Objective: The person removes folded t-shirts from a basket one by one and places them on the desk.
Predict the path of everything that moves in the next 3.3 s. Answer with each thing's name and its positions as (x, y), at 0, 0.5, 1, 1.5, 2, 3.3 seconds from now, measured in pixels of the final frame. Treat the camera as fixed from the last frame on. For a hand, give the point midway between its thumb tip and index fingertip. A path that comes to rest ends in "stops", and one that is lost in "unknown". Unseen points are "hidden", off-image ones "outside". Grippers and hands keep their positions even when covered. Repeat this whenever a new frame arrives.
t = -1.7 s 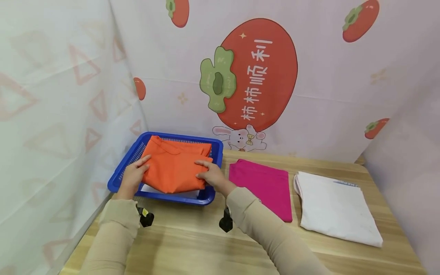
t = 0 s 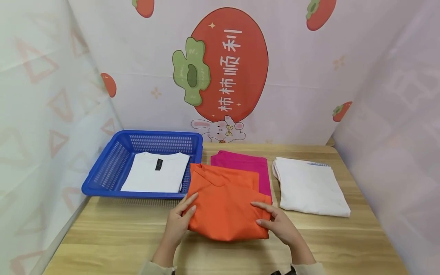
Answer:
orange folded t-shirt: (228, 202) (238, 216) (239, 226) (239, 230) (240, 238) (242, 242)
left hand: (197, 202) (212, 215) (211, 224) (210, 231) (209, 242) (199, 227)
right hand: (253, 214) (264, 226) (265, 235) (265, 242) (270, 250) (268, 220)

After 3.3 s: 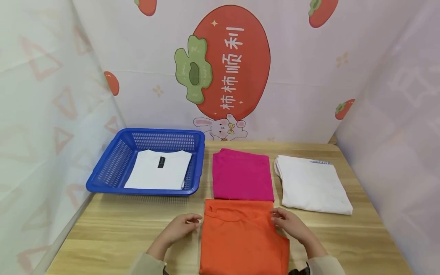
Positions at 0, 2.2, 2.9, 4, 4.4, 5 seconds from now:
left hand: (201, 224) (137, 173) (134, 175) (140, 175) (141, 174) (133, 166)
right hand: (270, 217) (174, 177) (174, 182) (174, 183) (178, 177) (177, 170)

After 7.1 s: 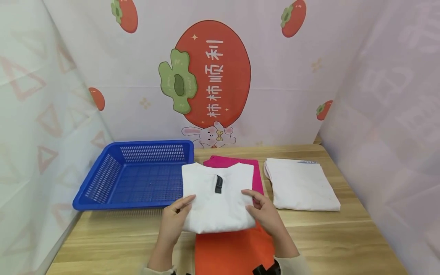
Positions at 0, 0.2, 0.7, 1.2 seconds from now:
white folded t-shirt with black label: (218, 199) (229, 207) (262, 221) (287, 231)
left hand: (191, 202) (204, 208) (237, 220) (263, 228)
right hand: (244, 201) (255, 210) (290, 225) (315, 237)

